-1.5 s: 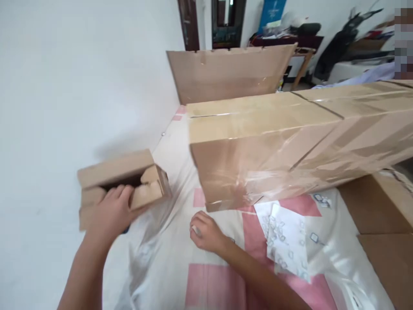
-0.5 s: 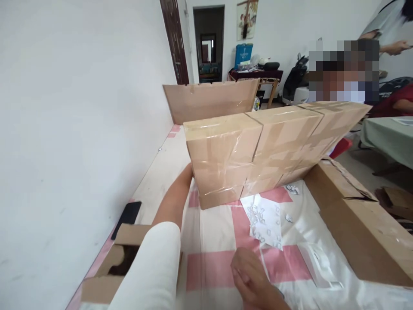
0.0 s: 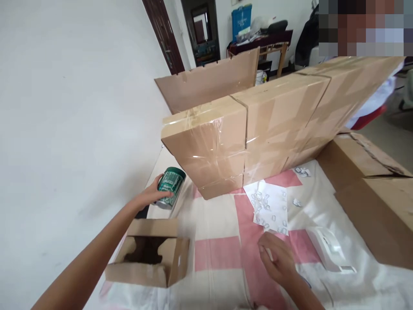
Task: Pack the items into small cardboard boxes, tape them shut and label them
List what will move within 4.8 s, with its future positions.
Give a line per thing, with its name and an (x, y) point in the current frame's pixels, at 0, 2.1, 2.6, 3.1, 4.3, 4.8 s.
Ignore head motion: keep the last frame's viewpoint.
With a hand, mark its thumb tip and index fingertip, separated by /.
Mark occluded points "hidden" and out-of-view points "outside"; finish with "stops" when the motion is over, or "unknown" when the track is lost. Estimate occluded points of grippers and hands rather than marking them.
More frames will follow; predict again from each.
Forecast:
small brown cardboard box: (148, 253) (148, 253) (148, 253) (148, 253) (236, 256) (241, 265)
green can: (170, 187) (221, 233) (221, 233) (213, 240) (194, 236) (194, 232)
left hand: (175, 190)/(167, 173) (304, 303)/outside (284, 203)/(295, 202) (123, 229)/(129, 212) (207, 287)/(193, 249) (206, 286)/(187, 248)

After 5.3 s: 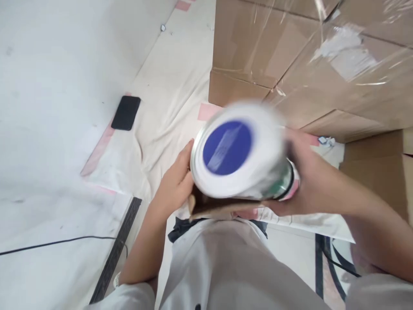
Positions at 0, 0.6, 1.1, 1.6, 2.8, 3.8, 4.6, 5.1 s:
small brown cardboard box: (216, 207) (228, 194) (230, 191) (237, 193) (257, 192) (248, 182) (265, 176) (265, 176)
green can: (210, 161) (225, 188) (225, 189) (268, 181) stops
left hand: (193, 170)/(193, 141) (189, 175)/(203, 153) (188, 177)/(201, 157) (193, 179)/(198, 152) (232, 212)/(249, 183) (248, 204)/(263, 193) (304, 210)/(320, 185) (312, 210)/(323, 185)

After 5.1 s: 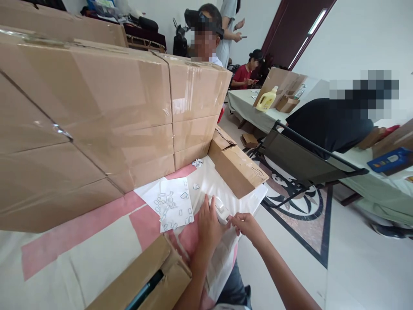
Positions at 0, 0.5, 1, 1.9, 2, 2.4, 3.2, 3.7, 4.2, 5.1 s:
small brown cardboard box: (145, 282) (145, 282) (145, 282) (145, 282) (145, 282) (145, 282) (145, 282) outside outside outside
strip of clear tape: hidden hidden hidden hidden hidden (233, 253) (165, 299) outside outside outside
left hand: (226, 217)/(213, 196) (226, 218)/(214, 196) (226, 217)/(214, 196) (228, 221)/(215, 196) (228, 221)/(216, 196) (244, 272)/(224, 237) outside outside outside/(94, 277) outside
right hand: (227, 216)/(235, 229) (226, 216)/(232, 229) (227, 215)/(235, 229) (226, 224)/(233, 231) (228, 223)/(233, 231) (232, 250)/(235, 249) (173, 309)/outside (155, 299)/(138, 275) (155, 298)/(137, 278) (156, 295)/(136, 278)

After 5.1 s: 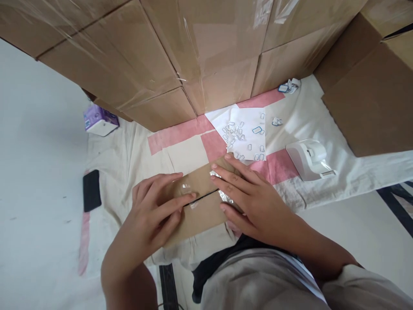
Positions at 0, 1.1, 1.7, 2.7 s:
small white label sticker: hidden (259, 130) (251, 149) (246, 177)
left hand: (177, 204)/(196, 197) (240, 265)/(233, 250) (248, 222)/(256, 222) (242, 219)/(250, 218)
right hand: (224, 204)/(207, 182) (273, 134)/(262, 132) (250, 150)/(251, 151) (256, 177)/(249, 177)

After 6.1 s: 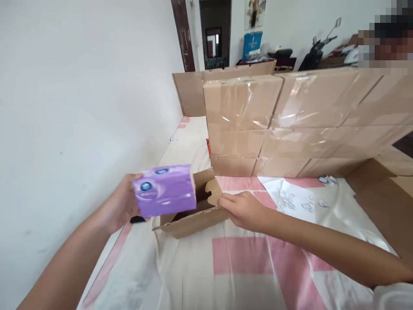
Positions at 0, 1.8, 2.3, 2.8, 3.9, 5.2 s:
purple tissue pack: (165, 190) hidden hidden hidden (238, 245) hidden
long brown cardboard box with torn flaps: (194, 211) hidden (320, 234) stops
strip of clear tape: hidden hidden hidden hidden (317, 273) (230, 244)
right hand: (230, 205)/(222, 208) (311, 250)/(313, 237) (387, 260)/(386, 270) (398, 268)/outside (315, 273)/(326, 284) (316, 214)/(304, 207)

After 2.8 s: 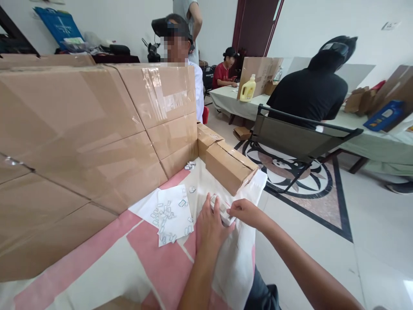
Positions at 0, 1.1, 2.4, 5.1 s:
long brown cardboard box with torn flaps: (123, 305) (123, 305) (123, 305) (271, 195)
left hand: (228, 220)/(217, 197) outside (169, 304)/(160, 290) (84, 299)/(83, 296)
right hand: (225, 210)/(234, 215) outside/(185, 304) (176, 216)/(170, 213) (272, 214)/(304, 193)

